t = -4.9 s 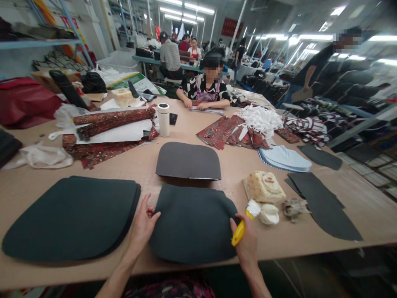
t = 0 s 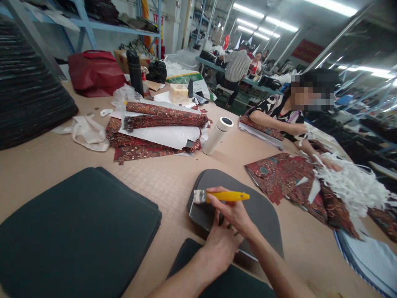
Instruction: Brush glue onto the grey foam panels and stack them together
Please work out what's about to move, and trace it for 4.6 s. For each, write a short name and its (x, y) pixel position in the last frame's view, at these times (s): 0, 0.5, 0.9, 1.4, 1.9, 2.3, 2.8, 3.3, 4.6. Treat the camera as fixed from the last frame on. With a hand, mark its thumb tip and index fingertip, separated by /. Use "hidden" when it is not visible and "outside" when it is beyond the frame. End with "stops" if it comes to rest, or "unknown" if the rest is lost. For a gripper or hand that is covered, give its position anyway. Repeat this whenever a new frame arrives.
yellow-handled glue brush: (220, 196) (219, 180) (230, 163) (249, 168) (297, 196) (312, 209) (325, 249) outside outside
left hand: (241, 246)/(249, 233) (243, 250)/(251, 229) (242, 252)/(248, 232) (238, 248)/(246, 230) (225, 233)/(247, 229) (222, 228)/(245, 228) (228, 230)/(248, 228) (240, 236)/(248, 223) (209, 218)/(223, 205)
right hand: (208, 198)/(207, 194) (210, 179)/(209, 179) (224, 161)/(223, 162) (240, 165)/(238, 166) (289, 190)/(283, 190) (307, 203)/(298, 201) (316, 237)/(308, 234) outside outside

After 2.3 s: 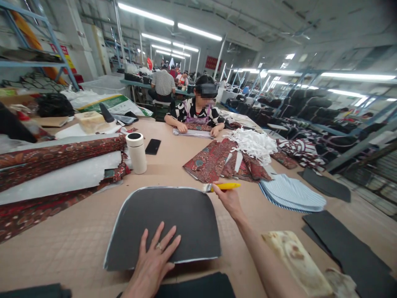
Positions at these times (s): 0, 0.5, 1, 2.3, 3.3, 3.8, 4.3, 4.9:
yellow-handled glue brush: (221, 187) (234, 217) outside (250, 293) (277, 269) outside hidden outside
grey foam panel: (164, 226) (164, 226) (164, 226) (164, 226) (159, 279) outside outside outside
left hand: (162, 256)/(180, 240) (162, 255)/(182, 239) (163, 259)/(171, 236) (124, 263)/(141, 235) unknown
right hand: (215, 185)/(214, 185) (225, 212)/(224, 211) (245, 290)/(246, 274) (231, 279)/(230, 273) (247, 271)/(254, 240) unknown

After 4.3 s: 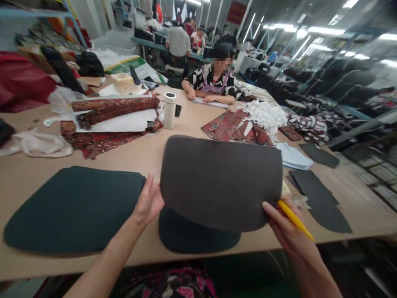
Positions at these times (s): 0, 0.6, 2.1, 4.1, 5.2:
yellow-handled glue brush: (292, 215) (253, 220) (247, 218) (242, 209) (243, 216)
grey foam panel: (221, 182) (203, 208) (200, 211) (193, 207) (200, 203)
left hand: (155, 174)/(177, 175) (175, 210)/(164, 190) (173, 214)/(165, 192) unknown
right hand: (264, 202)/(266, 193) (239, 219)/(246, 207) (235, 218)/(239, 205) (232, 213)/(234, 200) (240, 214)/(237, 205)

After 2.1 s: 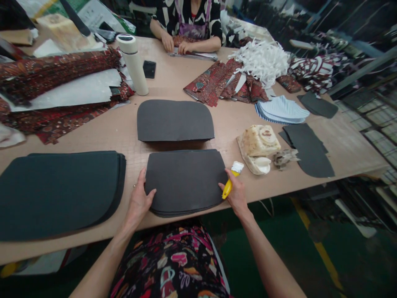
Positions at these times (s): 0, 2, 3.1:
yellow-handled glue brush: (232, 180) (228, 172) (228, 179)
grey foam panel: (185, 180) (180, 177) (185, 171)

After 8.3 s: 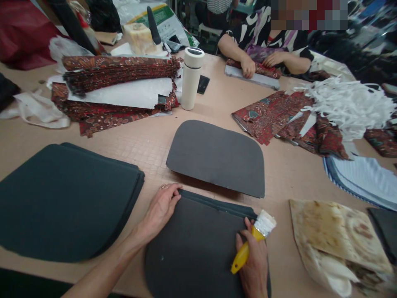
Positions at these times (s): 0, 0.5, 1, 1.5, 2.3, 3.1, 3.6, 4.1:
yellow-handled glue brush: (252, 242) (253, 242) (251, 242) (275, 255) (250, 242) (253, 277) (270, 274) (284, 277)
grey foam panel: (203, 252) (204, 252) (200, 251) (197, 250) (198, 244) hidden hidden hidden
dark green panel with brown underside: (68, 201) (68, 201) (68, 201) (68, 201) (60, 205) (191, 237) (189, 241) (195, 242)
left hand: (178, 195)/(183, 189) (176, 194)/(182, 184) (222, 239)/(225, 218) (217, 233)/(227, 214) (84, 226)/(90, 226) (208, 292)/(224, 269) (244, 294)/(233, 262) outside/(243, 249)
right hand: (236, 237)/(238, 233) (236, 237)/(238, 233) (237, 236)/(238, 232) (256, 245)/(256, 240) (233, 242)/(236, 234) (229, 266)/(240, 255) (248, 265)/(255, 249) (262, 265)/(265, 256)

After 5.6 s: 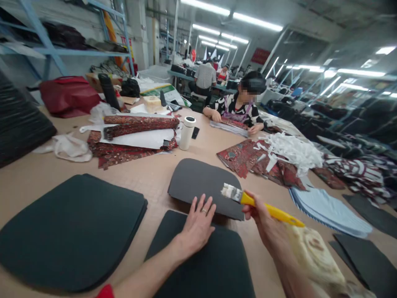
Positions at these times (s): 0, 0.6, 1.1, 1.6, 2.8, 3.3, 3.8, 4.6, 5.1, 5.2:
yellow-handled glue brush: (257, 204) (179, 180) (184, 158) (203, 150) (258, 186) (266, 231) (216, 215) (213, 206) (279, 223) (280, 221)
left hand: (213, 228)/(216, 208) (205, 209)/(212, 201) (207, 203)/(210, 197) (207, 200)/(210, 195) (197, 199)/(212, 196) (201, 200)/(214, 197) (171, 183)/(183, 176) (171, 186)/(184, 178) (195, 195)/(205, 189) (209, 207)/(217, 198)
right hand: (256, 198)/(246, 191) (173, 180)/(171, 180) (179, 160)/(178, 160) (199, 149)/(198, 150) (253, 180)/(250, 182) (258, 219)/(257, 217) (208, 208)/(207, 203) (204, 201)/(203, 201) (271, 216)/(268, 215) (265, 211)/(261, 211)

